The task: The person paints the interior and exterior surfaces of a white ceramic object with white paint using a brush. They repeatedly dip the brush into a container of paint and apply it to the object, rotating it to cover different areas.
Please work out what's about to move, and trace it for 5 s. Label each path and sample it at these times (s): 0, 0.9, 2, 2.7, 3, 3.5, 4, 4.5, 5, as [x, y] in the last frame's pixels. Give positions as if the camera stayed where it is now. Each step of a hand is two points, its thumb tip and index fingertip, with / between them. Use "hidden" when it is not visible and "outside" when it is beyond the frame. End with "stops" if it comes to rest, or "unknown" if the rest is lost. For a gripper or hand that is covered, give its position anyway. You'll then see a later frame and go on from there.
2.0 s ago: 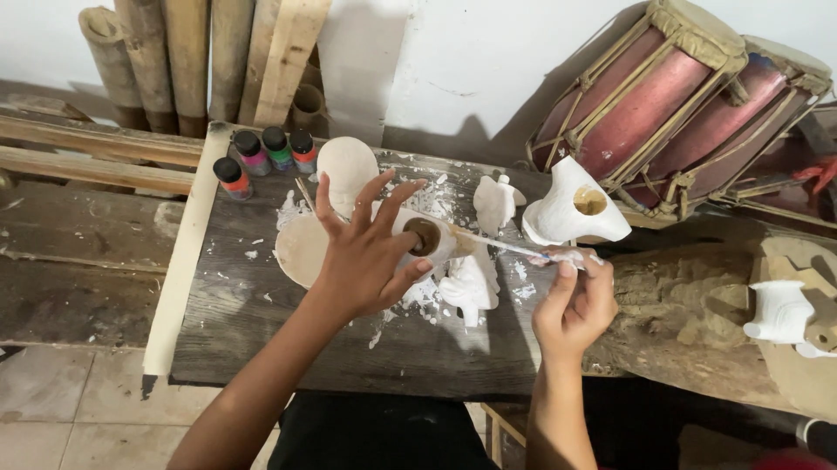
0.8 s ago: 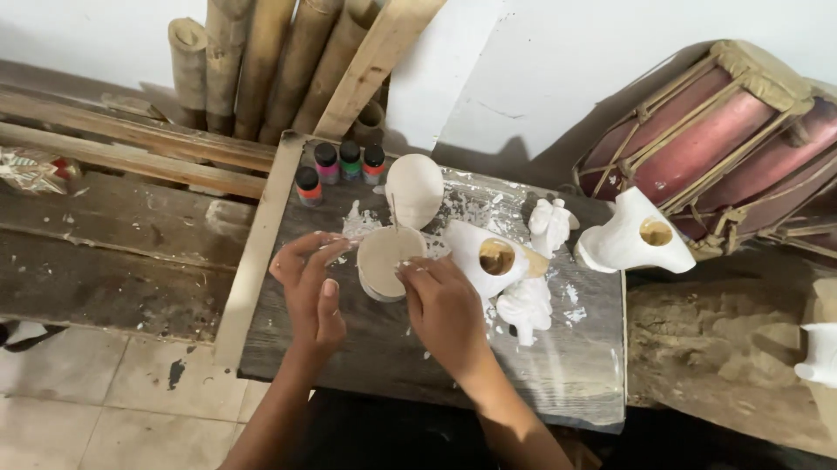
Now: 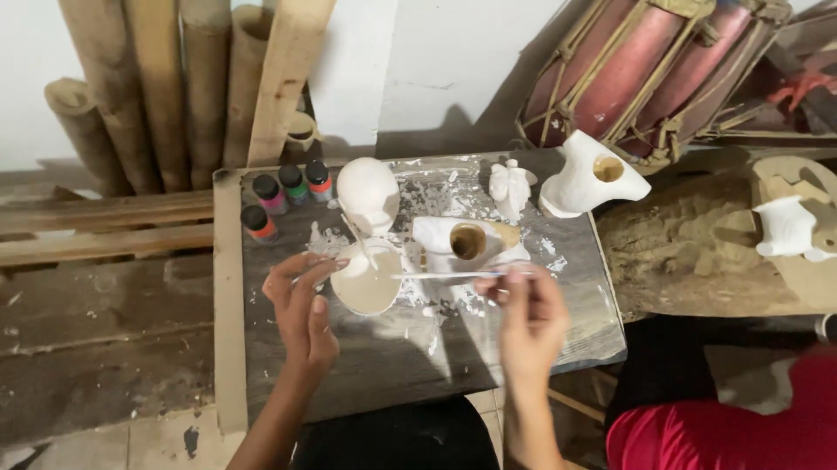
thin paintbrush: [460, 275] [571, 247] [575, 235] [569, 239] [562, 249] [570, 243] [588, 238] [583, 230] [584, 228]
left hand: [315, 297]/[341, 265] [435, 272]/[440, 257] [497, 247]/[469, 263] [492, 245]/[469, 266] [499, 241]/[466, 265] [500, 238]/[467, 264] [502, 240]/[467, 267] stops
right hand: [515, 273]/[505, 271] [629, 248]/[616, 247] [623, 228]/[611, 228] [623, 238]/[609, 234] [610, 246]/[596, 242] [611, 243]/[602, 238] [642, 236]/[629, 235] [644, 232]/[632, 229] [646, 228]/[631, 226]

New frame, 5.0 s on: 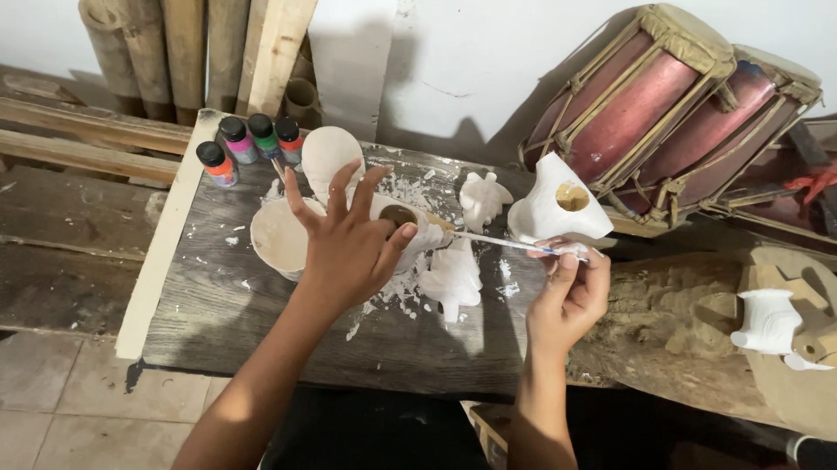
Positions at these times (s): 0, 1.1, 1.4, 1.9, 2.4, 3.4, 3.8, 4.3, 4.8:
thin paintbrush: [515, 244] [515, 245] [515, 241] [516, 243] [512, 245] [504, 259] [512, 256] [496, 232] [504, 230]
left hand: [414, 226]/[382, 254] [411, 224]/[386, 248] [413, 225]/[385, 246] [412, 228]/[381, 253] [412, 228]/[382, 251] [415, 227]/[380, 253] [414, 228]/[378, 253] [415, 225]/[381, 251] [362, 211]/[364, 222]
right hand: [575, 258]/[565, 255] [569, 252]/[559, 249] [569, 252]/[560, 247] [572, 255]/[565, 250] [565, 259]/[557, 252] [548, 270]/[541, 258] [560, 271]/[558, 262] [551, 243]/[540, 239] [559, 241]/[550, 233]

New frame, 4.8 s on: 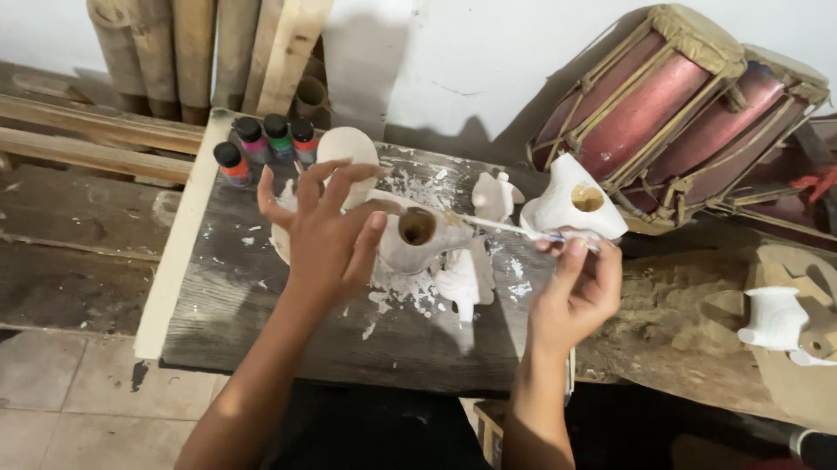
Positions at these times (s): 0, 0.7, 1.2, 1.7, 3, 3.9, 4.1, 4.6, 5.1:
thin paintbrush: [526, 231] [321, 241] [307, 244] [306, 241] [514, 239] [521, 224] [522, 219] [525, 222] [509, 205]
left hand: [389, 213]/[388, 223] [236, 247]/[268, 209] [234, 246]/[270, 216] [240, 240]/[274, 210] [379, 250]/[386, 219] [419, 251]/[406, 232] stops
right hand: [582, 241]/[572, 234] [315, 246]/[318, 240] [304, 255]/[302, 251] [304, 255]/[295, 249] [572, 250]/[566, 248] [572, 222]/[559, 223] [579, 220]/[568, 219] [579, 219]/[568, 218] [569, 202]/[556, 199]

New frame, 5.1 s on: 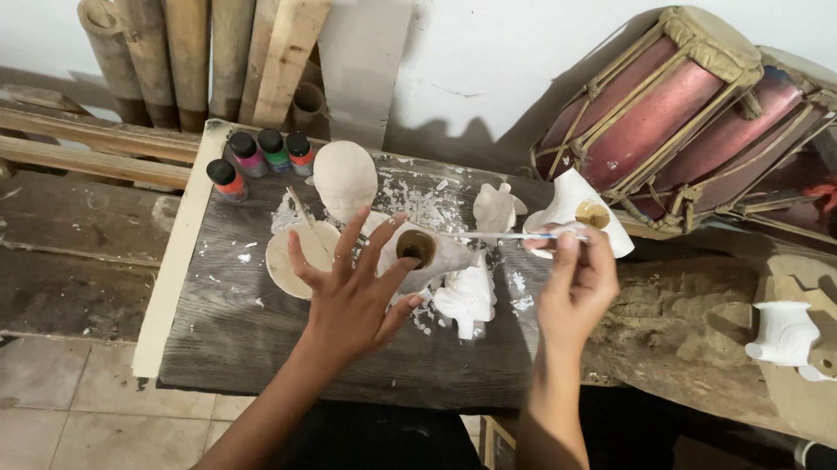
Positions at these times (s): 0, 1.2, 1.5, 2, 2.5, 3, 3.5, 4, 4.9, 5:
thin paintbrush: [513, 235] [550, 257] [531, 246] [521, 240] [524, 237] [513, 251] [508, 249] [525, 249] [446, 239] [452, 235]
white torso-shaped piece with a hole: [418, 253] [422, 253] [423, 255] [421, 255] [420, 256] [419, 255] [417, 255] [415, 255] [391, 253] [391, 253]
left hand: [423, 293]/[409, 269] [425, 293]/[410, 267] [426, 294]/[409, 270] [427, 293]/[410, 268] [428, 293]/[411, 267] [425, 294]/[406, 267] [422, 288]/[404, 266] [416, 287]/[399, 265] [278, 247]/[323, 220] [277, 251]/[324, 222]
right hand: [576, 234]/[562, 230] [608, 264]/[594, 262] [585, 247]/[575, 241] [567, 234]/[553, 230] [571, 227]/[555, 225] [569, 243]/[555, 239] [568, 246]/[552, 245] [584, 252]/[572, 249] [497, 245]/[493, 241] [498, 243]/[494, 240]

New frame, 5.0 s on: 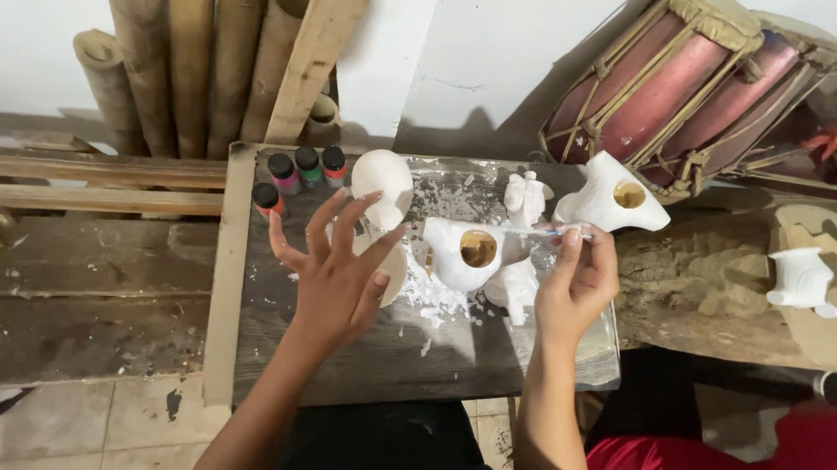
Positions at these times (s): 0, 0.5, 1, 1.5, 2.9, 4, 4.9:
thin paintbrush: [526, 231] [492, 227] [496, 259] [371, 287] [515, 284] [514, 294] [528, 288]
left hand: [385, 269]/[405, 234] [374, 278]/[400, 243] [362, 294]/[377, 234] [373, 330]/[351, 254] [376, 329]/[351, 255] [388, 330]/[355, 258] [395, 339]/[358, 263]
right hand: [577, 233]/[566, 230] [545, 232]/[539, 227] [558, 275]/[557, 265] [370, 298]/[364, 305] [571, 304]/[563, 297] [557, 319]/[557, 307] [585, 304]/[577, 299]

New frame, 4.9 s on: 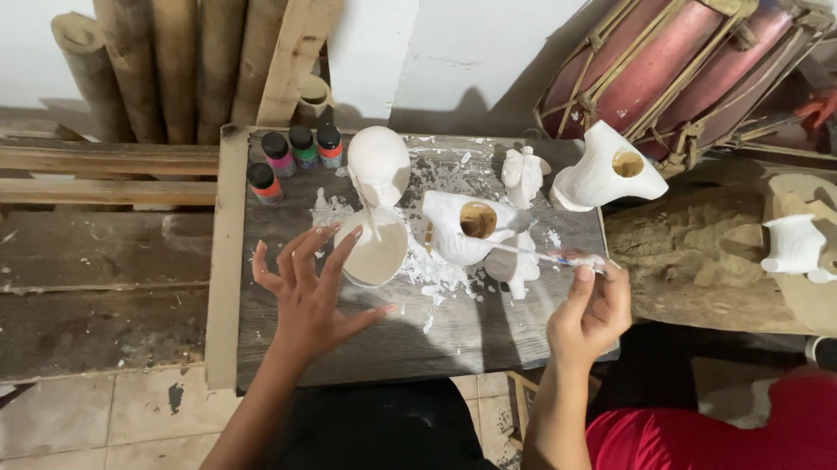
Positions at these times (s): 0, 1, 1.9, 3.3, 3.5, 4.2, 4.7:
thin paintbrush: [530, 253] [516, 263] [388, 260] [446, 284] [452, 289] [487, 297] [520, 292]
left hand: [398, 310]/[358, 234] [405, 300]/[365, 240] [381, 284]/[327, 239] [370, 291]/[311, 251] [368, 288]/[305, 252] [374, 287]/[309, 249] [386, 291]/[319, 258]
right hand: [587, 266]/[578, 262] [560, 271]/[550, 273] [403, 272]/[385, 267] [454, 309]/[447, 305] [472, 330]/[466, 327] [513, 323]/[505, 322] [543, 319]/[537, 317]

